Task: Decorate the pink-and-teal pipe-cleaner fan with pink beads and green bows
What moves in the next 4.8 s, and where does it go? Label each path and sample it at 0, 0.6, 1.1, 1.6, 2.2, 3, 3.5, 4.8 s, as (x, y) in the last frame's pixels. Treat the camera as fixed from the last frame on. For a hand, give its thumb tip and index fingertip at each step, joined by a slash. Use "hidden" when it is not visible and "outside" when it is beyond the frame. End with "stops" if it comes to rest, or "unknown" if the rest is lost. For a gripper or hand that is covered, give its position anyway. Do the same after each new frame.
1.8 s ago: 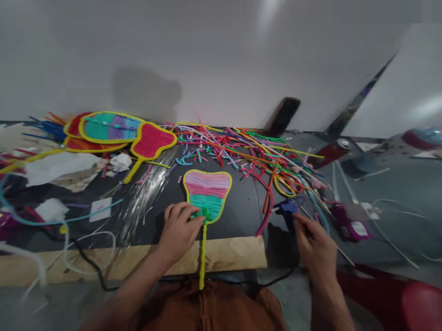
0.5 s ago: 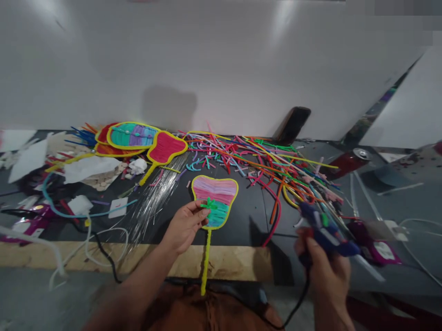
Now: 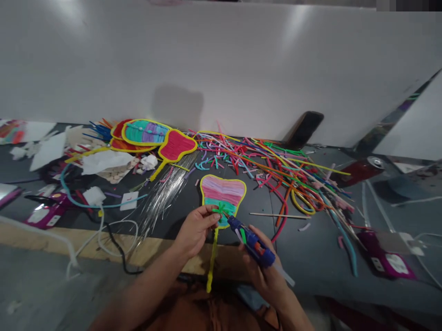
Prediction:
blue hot glue gun: (251, 242) (249, 243) (247, 242) (275, 234) (297, 236) (295, 236) (297, 236) hidden
small green pipe-cleaner bow: (222, 211) (221, 214) (221, 213) (215, 210) (217, 220) stops
left hand: (221, 216)/(217, 211) (221, 217)/(218, 213) (222, 216)/(217, 213) (211, 216)/(215, 213) (214, 225)/(219, 224) (210, 226)/(218, 225) (211, 224)/(219, 225) (205, 224)/(217, 224)
right hand: (246, 255)/(249, 228) (244, 252)/(247, 228) (243, 252)/(247, 226) (268, 242)/(274, 222) (287, 242)/(290, 231) stops

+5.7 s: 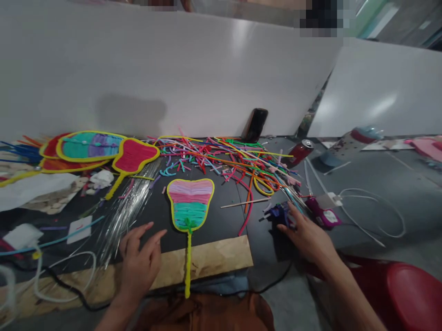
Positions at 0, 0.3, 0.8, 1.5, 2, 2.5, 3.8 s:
long green pipe cleaner: (246, 143) (246, 143) (246, 143) (233, 133) (241, 121) (247, 172) hidden
left hand: (155, 240)/(164, 232) (155, 242)/(164, 235) (154, 242)/(162, 235) (153, 243)/(162, 235) (151, 243)/(163, 236) (151, 245)/(162, 237) (147, 247)/(161, 238)
right hand: (281, 219)/(288, 201) (291, 172)/(289, 174) (249, 144)/(249, 143) (252, 139)/(249, 139) (276, 133)/(273, 131) (255, 163)/(259, 166) (172, 163)/(172, 164)

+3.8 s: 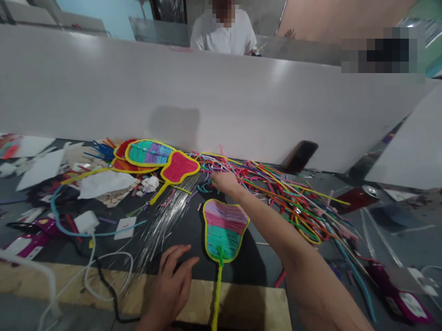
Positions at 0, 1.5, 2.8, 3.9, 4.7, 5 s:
short green pipe cleaner: (211, 182) (200, 270) (199, 258) (239, 267) (198, 230) (200, 234)
short green pipe cleaner: hidden hidden (221, 270) (249, 262) (281, 247) (281, 247)
left hand: (184, 263)/(197, 257) (206, 260)/(200, 257) (202, 271)/(200, 254) (252, 284)/(251, 280) (206, 236)/(203, 234) (204, 237)/(201, 235)
right hand: (214, 178)/(213, 179) (273, 266)/(265, 246) (227, 274)/(222, 257) (251, 274)/(246, 271) (282, 174)/(276, 173) (265, 164)/(267, 161)

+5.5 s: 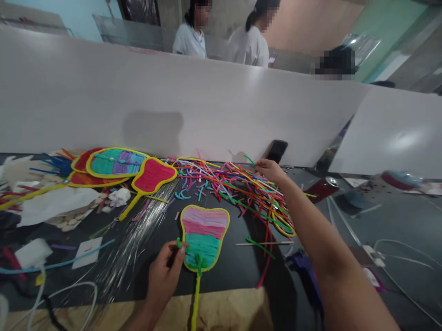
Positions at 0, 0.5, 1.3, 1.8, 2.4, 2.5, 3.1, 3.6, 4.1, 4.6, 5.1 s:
short green pipe cleaner: (180, 245) (200, 239) (210, 275) (207, 300) (235, 275) (237, 279) (234, 263) (231, 252) (233, 271) (234, 256) (237, 258)
short green pipe cleaner: (250, 161) (252, 268) (245, 311) outside (257, 326) (269, 329) (261, 289) (257, 318) stops
left hand: (183, 249)/(183, 246) (203, 252)/(200, 250) (224, 282)/(220, 288) (218, 304)/(215, 320) (224, 282)/(225, 273) (227, 277)/(231, 265) (224, 289)/(231, 285) (226, 261)/(230, 252) (233, 279)/(234, 274) (236, 261)/(232, 262) (239, 261)/(231, 258)
right hand: (255, 169)/(253, 169) (247, 230)/(246, 228) (228, 292)/(222, 277) (224, 313)/(216, 311) (251, 284)/(248, 284) (256, 285)/(253, 286) (249, 252)/(241, 247) (245, 246)/(239, 244) (243, 265)/(235, 263) (241, 257)/(238, 259) (242, 262)/(236, 252)

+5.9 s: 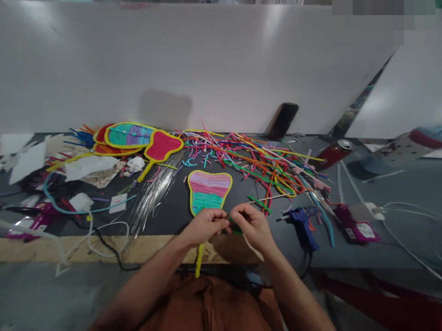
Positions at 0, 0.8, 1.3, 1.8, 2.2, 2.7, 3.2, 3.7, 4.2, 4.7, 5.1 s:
short green pipe cleaner: (229, 219) (209, 201) (212, 221) (208, 227) (204, 238) (203, 237) (204, 236) (213, 246) (213, 241) (210, 229) (208, 230)
short green pipe cleaner: (234, 229) (231, 221) (214, 223) (210, 228) (203, 238) (201, 234) (203, 232) (213, 242) (213, 237) (212, 229) (208, 225)
left hand: (234, 221)/(231, 226) (214, 207)/(209, 212) (216, 223)/(213, 229) (213, 229)/(211, 241) (205, 238)/(205, 250) (207, 240)/(207, 243) (209, 239)/(209, 243) (214, 250)/(214, 255) (214, 252)/(214, 261) (210, 237)/(209, 238) (211, 234)/(211, 240)
right hand: (234, 212)/(231, 214) (233, 224)/(232, 219) (227, 224)/(226, 227) (216, 231)/(215, 234) (211, 246)/(211, 250) (211, 241)/(211, 247) (214, 237)/(211, 237) (214, 248)/(212, 245) (214, 244)/(213, 243) (226, 230)/(223, 232) (216, 235)/(213, 238)

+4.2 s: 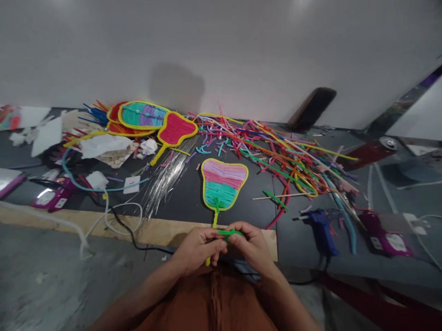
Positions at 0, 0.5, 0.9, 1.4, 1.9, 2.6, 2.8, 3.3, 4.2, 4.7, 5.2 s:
short green pipe cleaner: (227, 233) (223, 220) (221, 221) (226, 239) (229, 235) (225, 233) (221, 226) (226, 219) (229, 222) (230, 219) (234, 223)
short green pipe cleaner: (234, 233) (233, 224) (227, 219) (231, 245) (231, 235) (227, 236) (234, 227) (241, 224) (237, 227) (239, 219) (241, 231)
left hand: (227, 244)/(226, 252) (224, 229)/(222, 228) (225, 226)/(223, 231) (227, 244)/(224, 252) (229, 238)/(228, 242) (231, 241)/(226, 237) (226, 231)/(222, 228) (231, 225)/(226, 223) (234, 224)/(229, 223) (234, 219)/(231, 218) (240, 228)/(233, 218)
right hand: (228, 236)/(226, 235) (241, 223)/(236, 225) (229, 227)/(225, 229) (230, 246)/(222, 229) (231, 234)/(230, 236) (232, 236)/(230, 238) (246, 219)/(239, 216) (235, 223)/(234, 226) (238, 219)/(241, 219) (238, 224)/(240, 210) (238, 229)/(237, 232)

